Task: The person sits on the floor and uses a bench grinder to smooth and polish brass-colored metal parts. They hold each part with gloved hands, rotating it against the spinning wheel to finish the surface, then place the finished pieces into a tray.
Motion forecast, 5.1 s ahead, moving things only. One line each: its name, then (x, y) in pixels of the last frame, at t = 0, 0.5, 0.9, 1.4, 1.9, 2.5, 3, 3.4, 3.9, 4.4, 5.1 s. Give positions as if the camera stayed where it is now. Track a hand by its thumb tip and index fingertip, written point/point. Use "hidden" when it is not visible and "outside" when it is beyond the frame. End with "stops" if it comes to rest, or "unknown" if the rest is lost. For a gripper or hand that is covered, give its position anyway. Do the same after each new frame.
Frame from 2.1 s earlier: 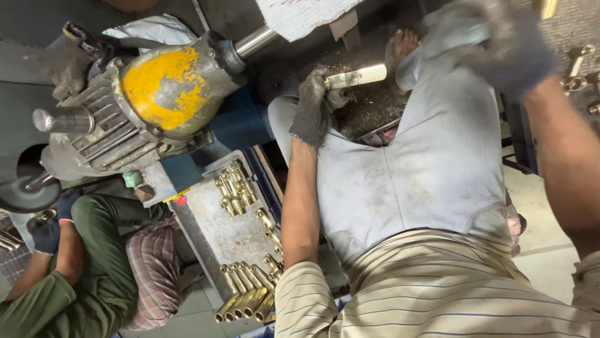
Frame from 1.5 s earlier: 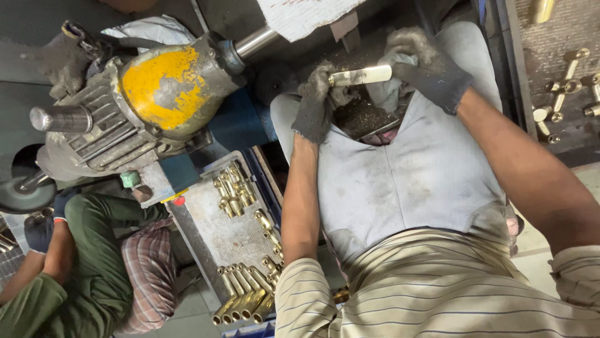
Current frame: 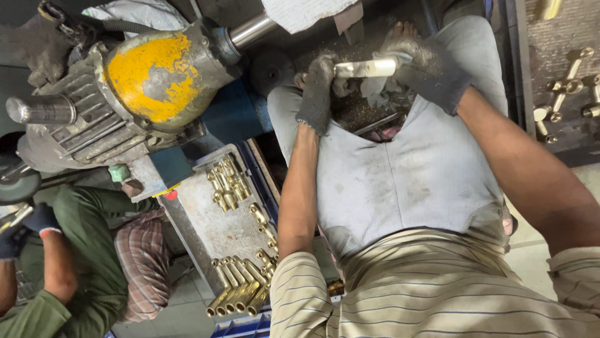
brass lever handle: (365, 69) (365, 68) (368, 69) (370, 70) (371, 66) (376, 70) (375, 73) (374, 71) (381, 72) (377, 72) (374, 73)
grey cloth rag: (381, 84) (380, 86) (377, 88) (382, 83) (390, 75) (391, 77) (386, 86) (382, 88) (382, 93) (381, 90) (378, 89)
frayed brownish rag: (342, 87) (343, 87) (347, 87) (347, 88) (350, 84) (354, 87) (354, 89) (354, 89) hidden hidden hidden
left hand: (331, 62)/(337, 57) (330, 62)/(337, 59) (333, 62)/(340, 58) (339, 68)/(343, 58) (337, 67)/(342, 57) (341, 77)/(341, 59) (342, 76)/(343, 59) (342, 73)/(346, 59) (350, 69)/(350, 64) (344, 74)/(346, 68) (340, 79)/(335, 64)
right hand: (396, 72)/(384, 52) (390, 87)/(385, 52) (387, 85)/(383, 54) (388, 87)/(385, 57) (391, 93)/(391, 49) (377, 88)/(390, 54) (378, 90)/(387, 59) (377, 87)/(385, 64) (375, 89)/(373, 75) (375, 83)/(379, 67) (375, 94)/(379, 65)

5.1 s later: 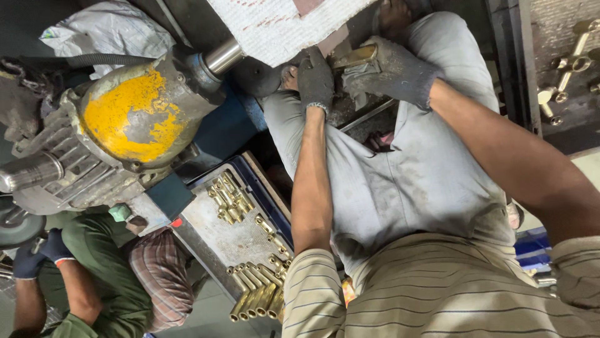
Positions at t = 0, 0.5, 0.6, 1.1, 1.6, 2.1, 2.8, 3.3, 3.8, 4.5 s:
brass lever handle: (354, 58) (353, 56) (355, 56) (353, 55) (350, 60) (348, 56) (359, 58) (355, 64) (369, 54) (365, 59)
grey cloth rag: (361, 81) (367, 72) (370, 71) (364, 69) (360, 70) (356, 67) (366, 69) (364, 73) (378, 67) (375, 71)
left hand: (319, 64)/(311, 49) (318, 61)/(312, 49) (319, 60)/(313, 48) (320, 63)/(314, 52) (315, 63)/(311, 57) (323, 73)/(308, 57) (327, 65)/(321, 55) (320, 68)/(319, 63) (338, 61)/(321, 47) (322, 52)/(321, 46)
right hand: (358, 87)/(358, 54) (372, 76)/(372, 49) (372, 73)/(372, 51) (367, 71)/(372, 55) (362, 68)/(368, 59) (357, 66)/(364, 58) (375, 67)/(383, 55) (369, 66)/(377, 60) (383, 61)/(394, 58) (378, 70)/(381, 58)

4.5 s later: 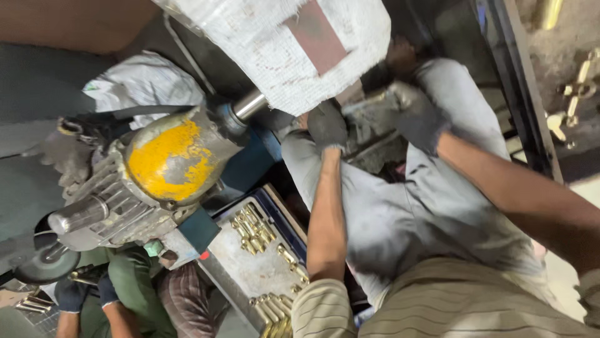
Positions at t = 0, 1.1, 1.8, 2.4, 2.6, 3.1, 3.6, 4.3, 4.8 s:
brass lever handle: (364, 101) (359, 101) (357, 101) (354, 101) (361, 107) (388, 159) (392, 157) (390, 154) (415, 167)
grey cloth rag: (373, 115) (373, 119) (366, 102) (375, 124) (397, 126) (396, 156) (412, 144) (514, 144) outside
left hand: (324, 96)/(324, 89) (324, 99)/(324, 96) (324, 110)/(319, 110) (314, 100)/(320, 100) (325, 116)/(332, 111) (428, 202)/(418, 176) (428, 202)/(416, 172) (425, 197)/(416, 171) (432, 203)/(413, 175)
right hand: (376, 113)/(378, 103) (374, 114)/(382, 102) (372, 107)/(376, 99) (366, 107)/(378, 102) (382, 115)/(386, 106) (396, 128)/(380, 115) (410, 125)/(400, 104) (548, 27)/(537, 29) (453, 174)/(422, 155)

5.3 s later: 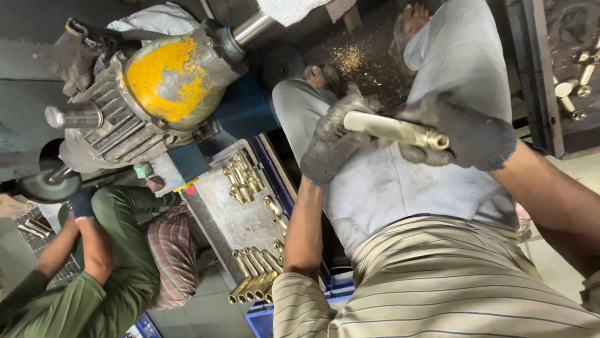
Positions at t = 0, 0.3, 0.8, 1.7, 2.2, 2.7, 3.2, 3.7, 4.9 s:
brass lever handle: (394, 130) (379, 89) (355, 54) (368, 42) (364, 50) (356, 55) (365, 53) (369, 47) (389, 102)
frayed brownish rag: (361, 103) (344, 93) (348, 74) (358, 59) (356, 59) (350, 67) (358, 64) (363, 67) (353, 85)
left hand: (370, 137)/(369, 108) (365, 110)/(358, 90) (345, 61)/(347, 57) (354, 46)/(355, 45) (352, 49)/(353, 51) (347, 60)/(341, 51) (352, 56)/(357, 58) (360, 59)/(364, 63) (350, 99)/(355, 76)
right hand: (406, 119)/(388, 135) (425, 54)/(402, 56) (381, 48)/(384, 30) (395, 38)/(400, 29) (397, 60)/(399, 50) (382, 36)/(385, 38) (389, 31)/(387, 36) (401, 26)/(408, 19) (398, 145)/(389, 118)

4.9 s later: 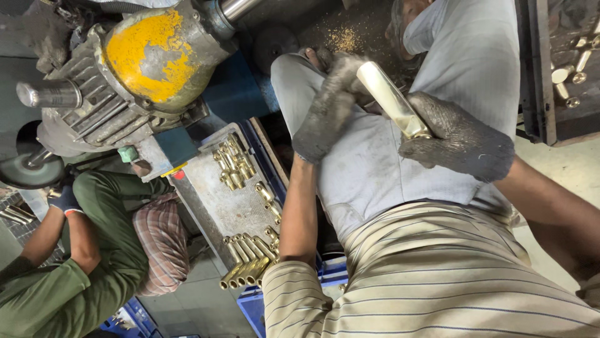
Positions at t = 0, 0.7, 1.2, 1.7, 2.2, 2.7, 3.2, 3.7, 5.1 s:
brass lever handle: (392, 101) (375, 76) (371, 57) (377, 55) (369, 58) (349, 95) (356, 109) (360, 97) (366, 88)
frayed brownish rag: (354, 80) (353, 85) hidden hidden hidden (323, 64) (333, 55) (327, 57) (346, 77)
left hand: (350, 96)/(358, 70) (323, 70)/(343, 66) (333, 56)/(341, 57) (348, 64)/(346, 59) (342, 65)/(337, 53) (310, 83)/(316, 68) (303, 86)/(316, 71) (300, 81)/(317, 63) (334, 90)/(341, 64)
right hand: (399, 150)/(392, 119) (413, 60)/(406, 62) (392, 51)/(399, 28) (393, 52)/(401, 23) (387, 52)/(398, 21) (373, 115)/(379, 72) (367, 159)/(381, 103) (374, 130)/(381, 92) (389, 116)/(391, 77)

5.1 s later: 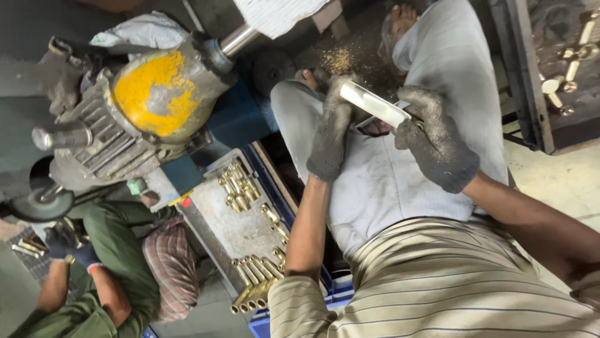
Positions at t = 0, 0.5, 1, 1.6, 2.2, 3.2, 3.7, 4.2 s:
brass lever handle: (377, 105) (347, 105) (366, 105) (367, 100) (362, 92) (366, 64) (358, 70) (362, 87)
frayed brownish rag: (356, 96) (376, 113) (392, 119) (381, 118) (384, 119) (372, 105) (366, 109) (371, 126)
left hand: (346, 108)/(350, 84) (364, 118)/(364, 99) (380, 124)/(383, 105) (381, 130)/(386, 111) (379, 127)/(383, 102) (362, 84)/(367, 81) (367, 94)/(375, 92) (374, 121)/(377, 100)
right hand: (401, 130)/(401, 94) (425, 112)/(435, 87) (552, 44)/(559, 36) (536, 28)/(544, 25) (515, 31)/(515, 29) (357, 74)/(378, 66) (489, 2)/outside (553, 9)/outside

